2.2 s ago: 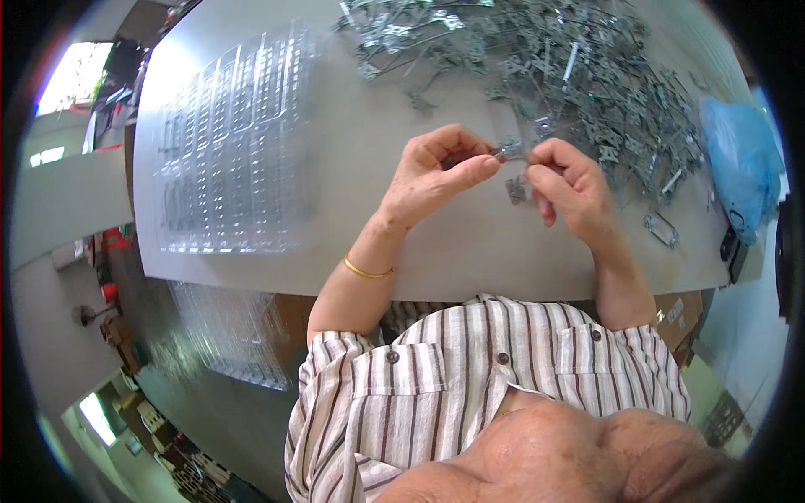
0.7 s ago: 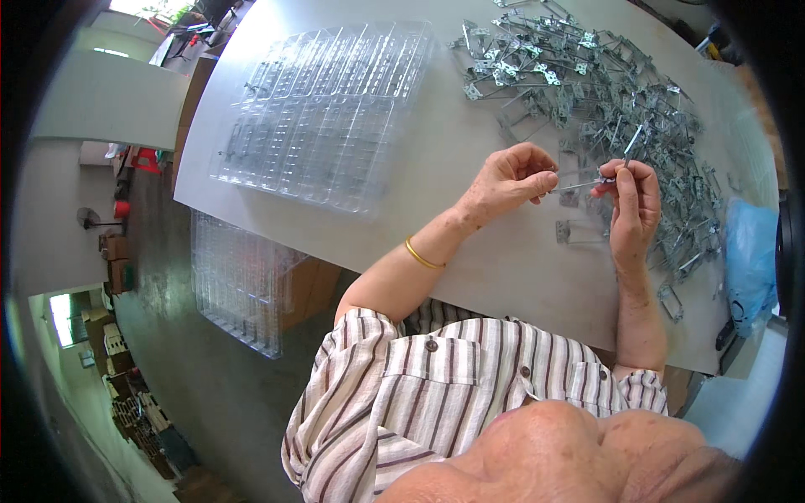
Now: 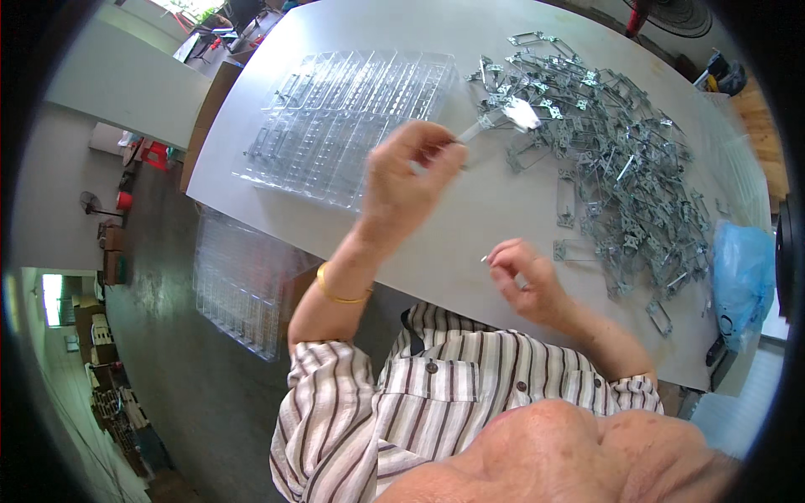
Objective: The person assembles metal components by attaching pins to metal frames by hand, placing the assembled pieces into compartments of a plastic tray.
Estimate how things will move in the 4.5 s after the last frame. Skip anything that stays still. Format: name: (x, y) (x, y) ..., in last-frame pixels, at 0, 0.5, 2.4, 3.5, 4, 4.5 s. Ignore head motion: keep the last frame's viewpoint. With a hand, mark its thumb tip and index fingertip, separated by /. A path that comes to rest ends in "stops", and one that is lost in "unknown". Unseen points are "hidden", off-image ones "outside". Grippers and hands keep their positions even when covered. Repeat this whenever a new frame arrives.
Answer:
rectangular metal frame: (496, 122) (299, 86) hidden hidden hidden hidden
rectangular metal frame: (566, 201) (566, 201) (566, 201) (551, 218) (536, 204) (536, 202)
thin metal pin: (485, 259) (436, 303) hidden hidden (533, 274) (614, 267)
left hand: (457, 151)/(453, 144) (290, 92)/(284, 97) (563, 236)/(565, 228) (551, 212)/(563, 216) (538, 173)/(553, 207) (538, 178)/(548, 209)
right hand: (499, 269)/(500, 263) (449, 307)/(451, 302) (435, 315)/(440, 311) (436, 320)/(437, 309) (537, 293)/(537, 283) (617, 277)/(620, 275)

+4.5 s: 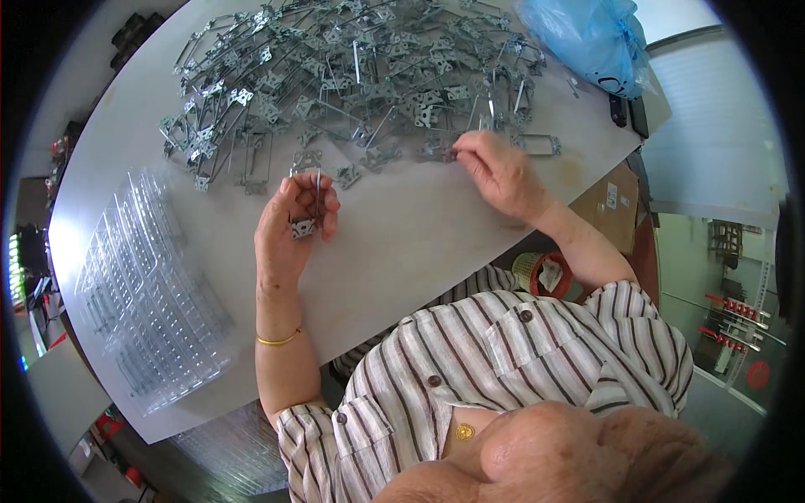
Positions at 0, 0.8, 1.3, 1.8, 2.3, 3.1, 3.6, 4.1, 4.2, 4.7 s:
rectangular metal frame: (306, 194) (303, 195) (307, 201) (306, 198) (308, 184) (350, 218) (304, 208) (310, 198) (316, 195) (353, 208)
thin metal pin: (450, 152) (376, 153) (309, 160) (316, 167) (320, 169) (342, 162) (335, 165) (335, 173) (332, 174) (332, 179)
left hand: (280, 176)/(324, 183) (280, 185)/(319, 182) (280, 181)/(328, 180) (281, 184)/(331, 179) (310, 188)/(332, 187) (366, 224)/(357, 206) (279, 192)/(329, 187) (298, 194)/(330, 191) (308, 198)/(337, 193) (344, 215)/(364, 214)
right hand: (464, 159)/(465, 154) (469, 108)/(470, 105) (325, 161)/(326, 157) (335, 169)/(334, 162) (342, 170)/(335, 156) (351, 173)/(362, 170) (353, 176)/(354, 167) (353, 180)/(351, 168) (351, 178)/(347, 169) (346, 173)/(357, 188)

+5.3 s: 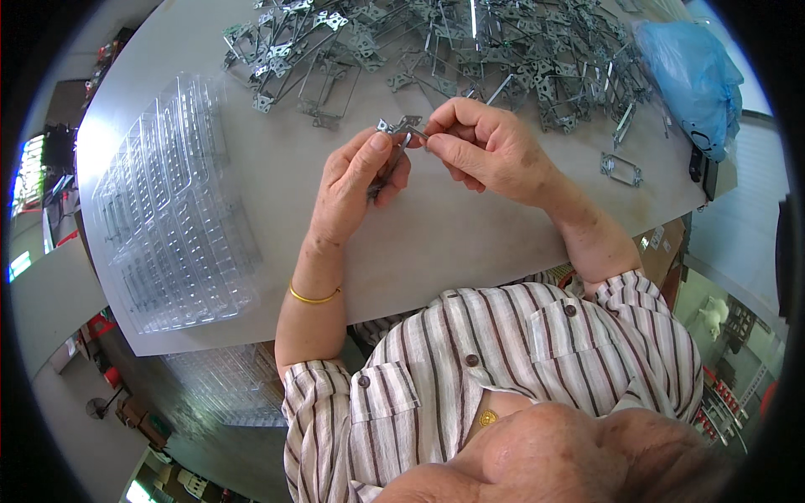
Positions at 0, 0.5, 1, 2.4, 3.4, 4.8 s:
rectangular metal frame: (391, 152) (401, 141) (371, 133) (396, 143) (417, 149) (394, 132)
thin metal pin: (419, 133) (412, 126) (423, 117) (431, 110) (424, 120) (425, 119)
left hand: (377, 129)/(414, 141) (408, 147)/(415, 150) (342, 128)/(371, 101) (375, 131)/(392, 143) (412, 156)/(417, 155) (377, 137)/(395, 141)
right hand: (434, 142)/(431, 144) (430, 133)/(425, 142) (429, 128)/(428, 132) (445, 121)/(447, 118) (440, 123)/(430, 131) (438, 130)/(437, 134)

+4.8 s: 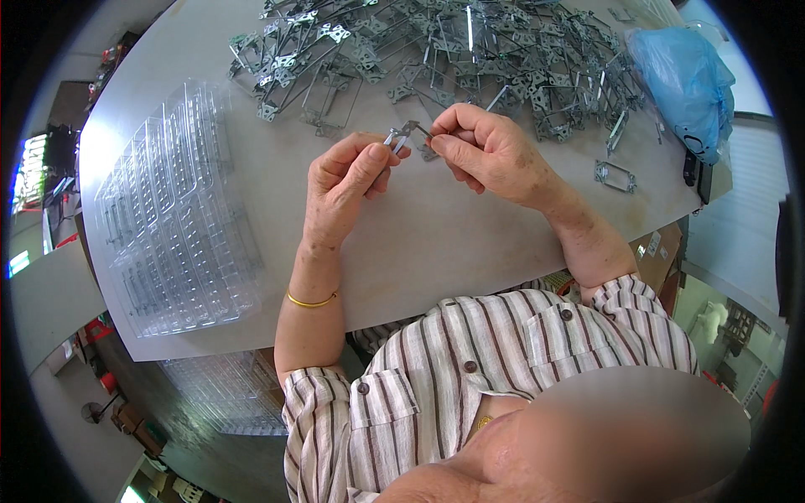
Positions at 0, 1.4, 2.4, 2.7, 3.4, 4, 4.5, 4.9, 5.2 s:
rectangular metal frame: (395, 143) (395, 149) (418, 141) (398, 137) (397, 123) (389, 175) (392, 201) (389, 210) (392, 211)
thin metal pin: (424, 131) (421, 137) hidden hidden hidden (426, 165) (426, 192) (420, 201) (423, 204)
left hand: (378, 148)/(396, 152) (380, 143)/(396, 155) (394, 140)/(399, 149) (388, 124)/(396, 135) (302, 66)/(312, 64) (157, 484)/(216, 478) unknown
right hand: (437, 141)/(436, 145) (434, 146)/(432, 153) (451, 140)/(442, 135) (426, 127)/(419, 125) (431, 111)/(426, 112) (438, 179)/(430, 175) (435, 203)/(429, 199) (430, 211)/(426, 206) (434, 212)/(427, 206)

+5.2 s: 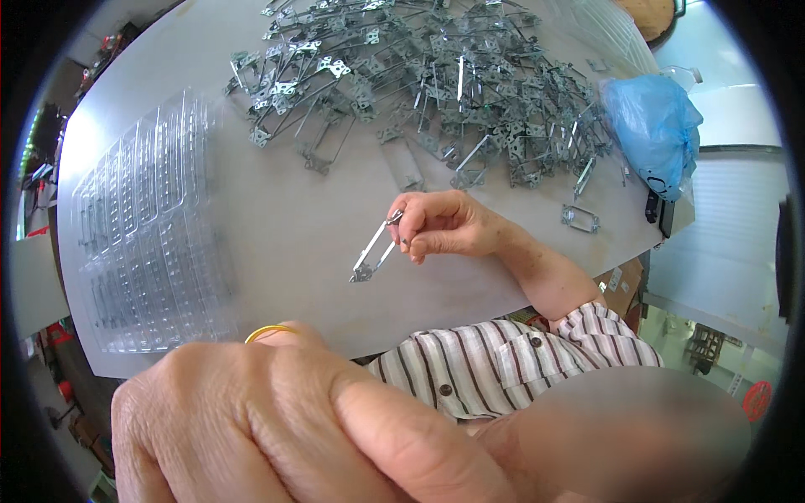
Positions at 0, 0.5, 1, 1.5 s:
left hand: outside/(207, 489) (351, 459)/(224, 433) (355, 439)/(246, 430) (471, 275)/(472, 278)

